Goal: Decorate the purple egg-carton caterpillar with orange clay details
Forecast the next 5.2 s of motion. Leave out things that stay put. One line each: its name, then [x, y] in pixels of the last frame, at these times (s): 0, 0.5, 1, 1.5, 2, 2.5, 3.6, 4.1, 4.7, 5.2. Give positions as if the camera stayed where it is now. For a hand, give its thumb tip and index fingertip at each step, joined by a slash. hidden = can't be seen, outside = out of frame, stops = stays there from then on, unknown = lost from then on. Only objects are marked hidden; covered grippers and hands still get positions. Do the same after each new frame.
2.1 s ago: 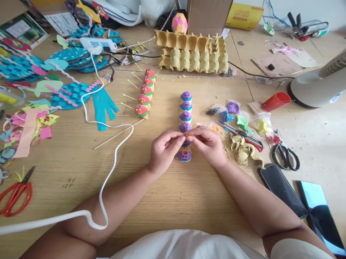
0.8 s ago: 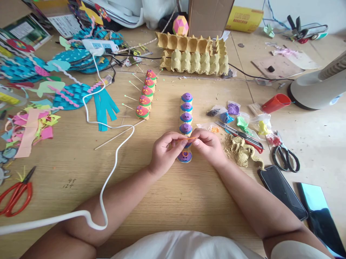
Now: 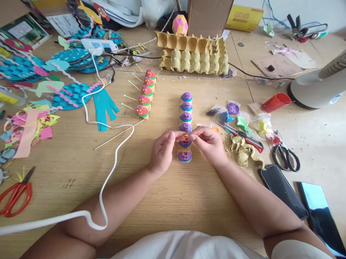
left hand: [173, 132]/[185, 134] [178, 134]/[186, 135] [184, 138]/[181, 133] [186, 139]/[184, 136] [184, 139]/[185, 137] [181, 139]/[183, 132] [183, 138]/[182, 143] [172, 132]/[185, 136] [181, 136]/[183, 139] [177, 135]/[183, 134]
right hand: [190, 137]/[190, 138] [191, 134]/[194, 141] [193, 132]/[195, 137] [192, 133]/[194, 139] [191, 134]/[193, 139] [191, 133]/[193, 139] [188, 138]/[194, 148] [189, 136]/[191, 146] [188, 135]/[189, 141] [189, 135]/[189, 139]

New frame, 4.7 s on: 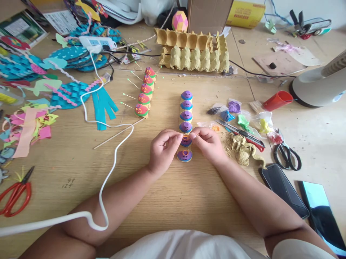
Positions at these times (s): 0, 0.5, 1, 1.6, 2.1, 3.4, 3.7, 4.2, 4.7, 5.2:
left hand: [182, 135]/[183, 138] [177, 134]/[183, 133] [189, 140]/[186, 132] [183, 136]/[183, 137] [182, 134]/[183, 137] [177, 133]/[183, 137] [178, 132]/[183, 132] [190, 140]/[186, 136] [184, 137]/[183, 136] [180, 133]/[184, 133]
right hand: [188, 134]/[189, 140] [189, 134]/[189, 138] [188, 135]/[188, 137] [194, 133]/[188, 139] [187, 135]/[189, 137] [190, 130]/[188, 138] [192, 128]/[188, 135] [187, 133]/[186, 142] [188, 137]/[185, 131] [188, 136]/[190, 136]

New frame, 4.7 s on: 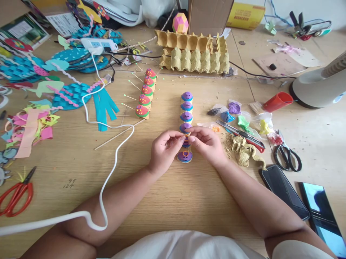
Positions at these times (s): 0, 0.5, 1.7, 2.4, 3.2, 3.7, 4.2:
purple egg-carton caterpillar: [186, 127] [186, 127] [186, 127] [187, 135] stops
left hand: [184, 138]/[183, 137] [180, 134]/[184, 134] [175, 130]/[177, 124] [179, 134]/[180, 124] [181, 133]/[184, 135] [183, 134]/[183, 136] [184, 136]/[184, 140]
right hand: [188, 138]/[185, 132] [188, 137]/[190, 137] [196, 126]/[197, 133] [194, 125]/[195, 132] [191, 134]/[192, 138] stops

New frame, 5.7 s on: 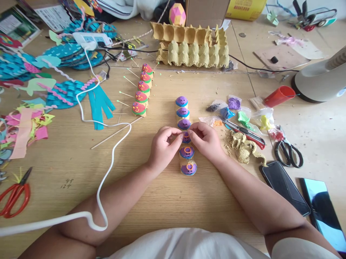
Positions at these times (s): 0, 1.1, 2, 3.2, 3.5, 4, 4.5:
left hand: [182, 134]/[182, 135] [177, 129]/[183, 132] [181, 133]/[185, 132] stops
right hand: [188, 131]/[188, 133] [192, 125]/[196, 136] [185, 128]/[188, 132] [186, 130]/[186, 130] [187, 127]/[189, 132] [186, 130]/[186, 132] [184, 133]/[185, 132]

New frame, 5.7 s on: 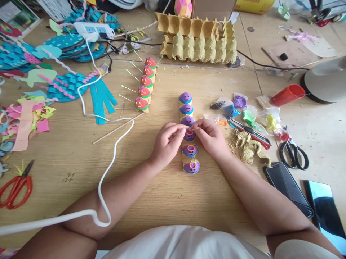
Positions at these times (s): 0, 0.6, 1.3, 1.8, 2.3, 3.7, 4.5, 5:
left hand: [184, 129]/[189, 128] [184, 128]/[188, 132] [184, 131]/[183, 134] [186, 131]/[185, 132] [185, 129]/[186, 130] [181, 126]/[189, 130] stops
right hand: [192, 127]/[192, 130] [192, 127]/[190, 133] [193, 123]/[189, 131] [193, 123]/[189, 131] [194, 122]/[189, 132] [187, 132]/[188, 123] [188, 126]/[190, 122] [190, 132]/[192, 121]

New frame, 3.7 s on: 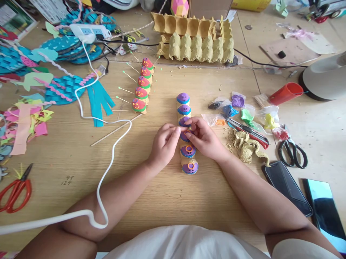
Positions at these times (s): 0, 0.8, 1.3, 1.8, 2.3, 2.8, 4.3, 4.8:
left hand: [179, 127]/[187, 131] [180, 128]/[187, 131] [181, 128]/[188, 130] [178, 126]/[183, 125] [180, 127]/[182, 127] [187, 135]/[188, 125] [172, 125]/[182, 129] [173, 125]/[182, 129]
right hand: [185, 133]/[185, 124] [186, 126]/[188, 122] [188, 132]/[190, 121] [190, 129]/[190, 121] [199, 120]/[203, 118] [191, 131]/[192, 112] [194, 124]/[199, 137] [194, 123]/[192, 132]

